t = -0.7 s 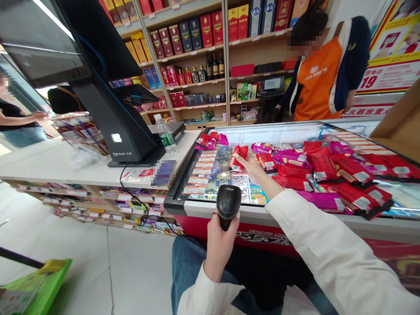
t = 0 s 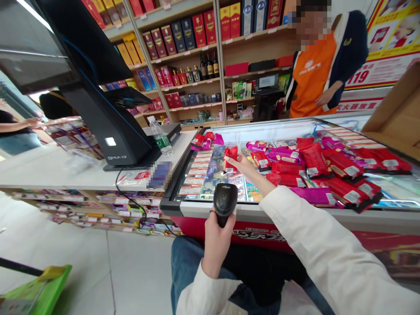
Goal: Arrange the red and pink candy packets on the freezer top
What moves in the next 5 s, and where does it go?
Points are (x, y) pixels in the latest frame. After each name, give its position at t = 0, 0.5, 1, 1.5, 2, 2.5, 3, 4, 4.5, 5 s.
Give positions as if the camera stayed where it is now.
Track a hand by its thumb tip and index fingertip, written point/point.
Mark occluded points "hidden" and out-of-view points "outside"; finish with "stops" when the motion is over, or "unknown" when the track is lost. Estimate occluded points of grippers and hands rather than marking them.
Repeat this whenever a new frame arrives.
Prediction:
black barcode scanner: (225, 201) (219, 203) (215, 203) (213, 203) (221, 204) (223, 203) (224, 202) (218, 204) (214, 206) (203, 207)
red candy packet: (230, 158) (251, 140) (254, 147) stops
pink candy packet: (218, 139) (218, 139) (218, 139) (218, 139) (224, 148) (228, 166) (229, 163) (253, 151) (264, 146) (264, 146)
left hand: (232, 211)/(228, 214) (227, 212)/(223, 215) (220, 212)/(217, 216) (217, 212)/(215, 215) (227, 214)/(224, 217) (231, 212)/(227, 216) (231, 211)/(227, 215) (226, 213)/(222, 217) (219, 215)/(217, 219) (208, 214)/(208, 218)
right hand: (222, 157)/(227, 156) (250, 145)/(255, 139) (218, 143)/(225, 139) (215, 144)/(224, 141) (223, 146)/(231, 142) (229, 155)/(230, 152) (228, 150)/(229, 148) unknown

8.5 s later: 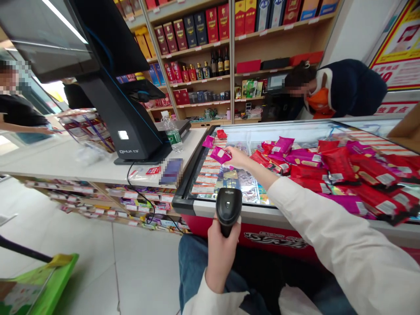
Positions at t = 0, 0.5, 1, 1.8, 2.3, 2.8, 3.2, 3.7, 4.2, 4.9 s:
black barcode scanner: (228, 208) (230, 205) (230, 206) (225, 207) (219, 208) (222, 209) (217, 208) (222, 206) (229, 207) (228, 208)
pink candy packet: (225, 150) (235, 162) (235, 156) (268, 152) stops
pink candy packet: (209, 142) (209, 142) (209, 142) (209, 142) (208, 142) (209, 142) (209, 143) (225, 159) (234, 166) (248, 173)
left hand: (238, 219)/(232, 223) (240, 214)/(235, 219) (240, 215)/(234, 219) (233, 215)/(230, 221) (224, 215)/(222, 219) (228, 217)/(226, 221) (224, 216)/(222, 221) (231, 215)/(227, 220) (237, 217)/(232, 222) (237, 218)/(232, 222)

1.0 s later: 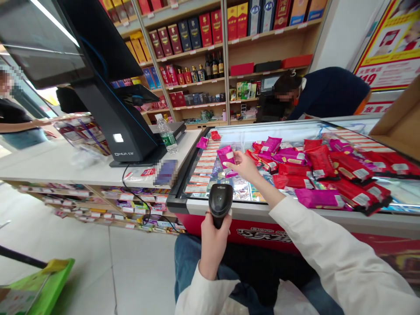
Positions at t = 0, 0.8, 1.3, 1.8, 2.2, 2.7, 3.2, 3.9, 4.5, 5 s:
black barcode scanner: (220, 202) (216, 204) (211, 205) (213, 206) (209, 205) (213, 203) (220, 203) (218, 205) stops
pink candy packet: (226, 156) (256, 151) stops
pink candy packet: (203, 143) (203, 143) (202, 143) (203, 143) (203, 143) (217, 158) (224, 165) (239, 171) stops
left hand: (229, 210)/(224, 215) (223, 211)/(221, 217) (215, 212)/(214, 216) (219, 213)/(218, 218) (214, 212)/(214, 217) (221, 211)/(218, 215) (227, 212)/(223, 218) (226, 213)/(222, 218) unknown
right hand: (223, 161)/(229, 156) (209, 147)/(210, 143) (198, 143)/(207, 141) (202, 145)/(205, 145) (205, 147)/(205, 148) (222, 145)/(222, 147) (219, 151)/(219, 151) (231, 152)/(228, 154) (209, 139)/(218, 137) unknown

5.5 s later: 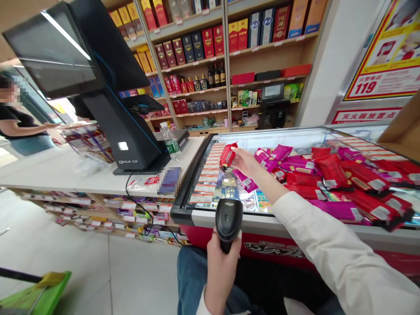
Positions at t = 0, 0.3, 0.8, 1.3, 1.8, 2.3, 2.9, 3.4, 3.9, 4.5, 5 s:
black barcode scanner: (228, 221) (232, 216) (233, 210) (230, 214) (248, 214) (356, 263) (360, 283) (328, 255) (292, 237) (294, 239) (310, 253)
pink candy packet: (246, 180) (246, 180) (246, 180) (246, 180) (246, 180) (246, 180) (246, 177) (253, 184) (255, 185) (258, 184) (229, 173)
red candy packet: (228, 156) (235, 158) (237, 162) (240, 157) (288, 167) stops
left hand: (237, 231)/(233, 234) (243, 227)/(238, 231) (246, 220)/(243, 229) (243, 223)/(239, 231) (264, 227)/(254, 226) (362, 313)/(355, 260) (251, 176)/(244, 178) (253, 175)/(251, 181) (258, 183)/(247, 179) (258, 186)/(245, 179) unknown
right hand: (229, 147)/(233, 149) (238, 151)/(229, 150) (239, 151)/(226, 151) (240, 146)/(236, 146) (295, 142)/(296, 135) (323, 261)/(313, 238) (337, 289)/(324, 282) (316, 267)/(305, 268) (284, 251)/(286, 255) (286, 257)/(290, 261) (301, 266)/(301, 273)

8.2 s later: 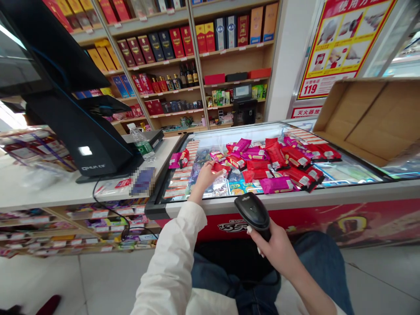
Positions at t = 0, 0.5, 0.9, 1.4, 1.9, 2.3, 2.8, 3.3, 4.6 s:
black barcode scanner: (253, 214) (253, 204) (233, 191) (238, 195) (246, 200) (249, 201) (245, 200) (243, 196) (257, 187)
pink candy packet: (217, 157) (217, 157) (217, 157) (217, 157) (217, 157) (219, 158) (218, 169) (222, 171) (185, 166)
red candy packet: (221, 168) (217, 172) (215, 171) (208, 169) (188, 158) (185, 161) stops
left hand: (222, 171)/(216, 160) (222, 172)/(215, 170) (221, 175)/(218, 171) (210, 170)/(202, 168) (196, 163)/(193, 156) (222, 160)/(223, 154) (214, 164)/(214, 169) (225, 174)/(216, 169) (233, 149)/(231, 145)
right hand: (248, 225)/(249, 227) (245, 214)/(249, 218) (227, 204)/(231, 205) (231, 208)/(236, 209) (238, 211)/(242, 215) (241, 212)/(245, 217) (239, 210)/(242, 215) (238, 209)/(240, 208) (248, 195)/(252, 203)

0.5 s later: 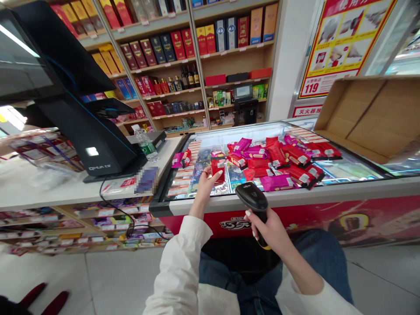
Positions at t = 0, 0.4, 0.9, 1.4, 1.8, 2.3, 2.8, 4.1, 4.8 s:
black barcode scanner: (253, 200) (234, 189) (238, 192) (246, 197) (249, 198) (246, 197) (243, 193) (257, 184) (252, 203)
pink candy packet: (218, 155) (218, 155) (218, 155) (218, 155) (220, 157) (219, 167) (223, 169) (187, 165) (187, 165)
red candy packet: (218, 171) (216, 169) (210, 168) (189, 158) (187, 161) stops
left hand: (223, 170)/(216, 169) (222, 173)/(219, 169) (212, 168)/(204, 167) (197, 162)/(195, 155) (223, 160)/(224, 153) (215, 163)/(215, 168) (226, 172)/(217, 168) (234, 148)/(232, 144) (244, 151)/(236, 147)
right hand: (245, 210)/(249, 214) (228, 201)/(232, 202) (231, 204)/(236, 206) (238, 207)/(243, 212) (242, 208)/(246, 213) (239, 206)/(242, 212) (239, 205)/(240, 204) (248, 192)/(252, 200) (238, 208)/(244, 216)

